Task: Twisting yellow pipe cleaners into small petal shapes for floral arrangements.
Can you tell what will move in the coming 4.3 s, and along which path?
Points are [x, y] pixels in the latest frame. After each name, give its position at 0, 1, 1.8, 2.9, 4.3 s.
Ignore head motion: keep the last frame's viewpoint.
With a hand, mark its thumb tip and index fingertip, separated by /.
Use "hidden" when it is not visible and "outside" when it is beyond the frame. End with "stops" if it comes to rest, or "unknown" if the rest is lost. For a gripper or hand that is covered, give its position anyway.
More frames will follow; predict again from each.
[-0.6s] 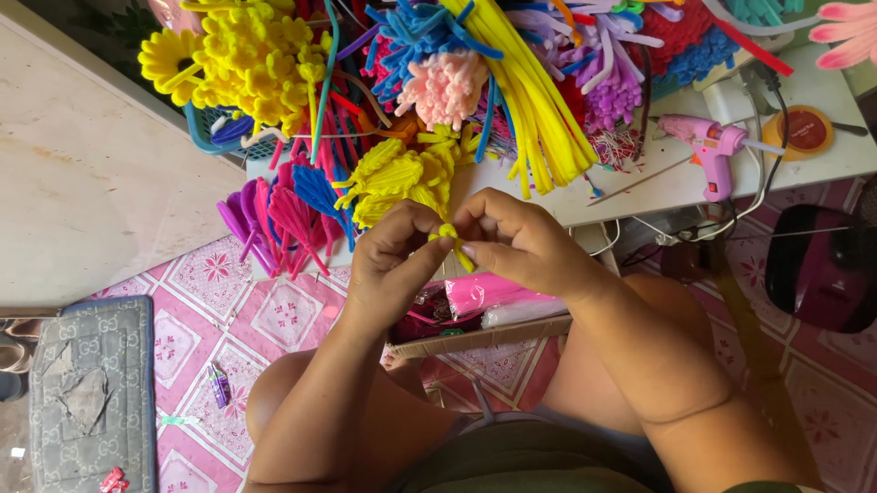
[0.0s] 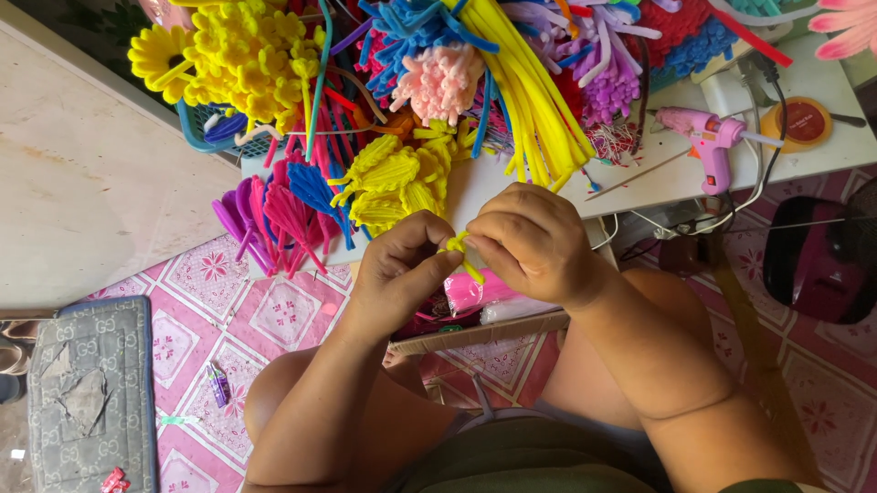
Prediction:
left hand: [459, 260]/[453, 265] [451, 248]/[463, 249] [456, 252]/[467, 252] [450, 233]/[448, 236] [461, 255]/[458, 249]
right hand: [470, 225]/[470, 233] [474, 239]/[463, 236] [474, 243]/[468, 244] [469, 231]/[467, 227] [472, 236]/[452, 216]

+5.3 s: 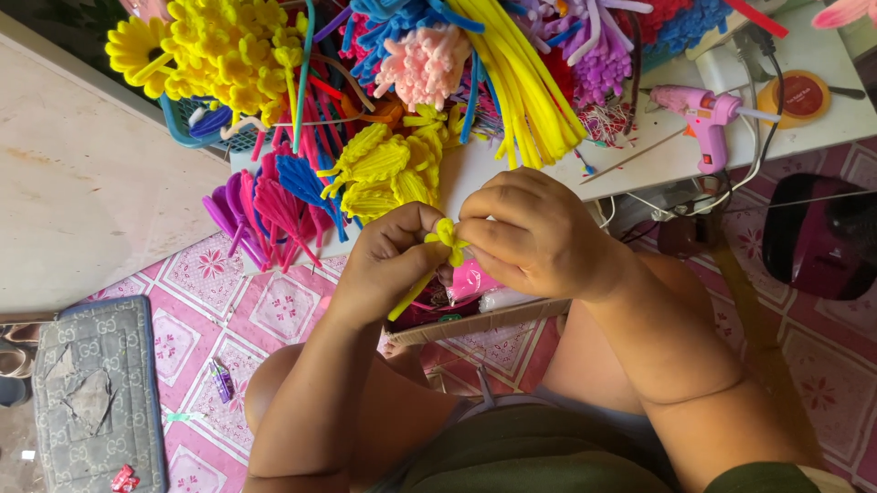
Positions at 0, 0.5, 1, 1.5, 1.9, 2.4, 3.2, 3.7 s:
small yellow pipe cleaner flower: [445, 240] [456, 234] [448, 224] [450, 197] [447, 213] [452, 205] [446, 210] [452, 203]
left hand: [445, 248]/[451, 242] [453, 242]/[452, 234] [461, 236]/[459, 238] [429, 204]/[454, 220] [442, 217]/[447, 218] [436, 216]/[442, 205] [436, 209]/[463, 234] [445, 218]/[452, 215]
right hand: [468, 234]/[462, 236] [466, 225]/[460, 221] [466, 216]/[459, 219] [470, 190]/[463, 193] [465, 206]/[457, 209] [468, 201]/[460, 204] stops

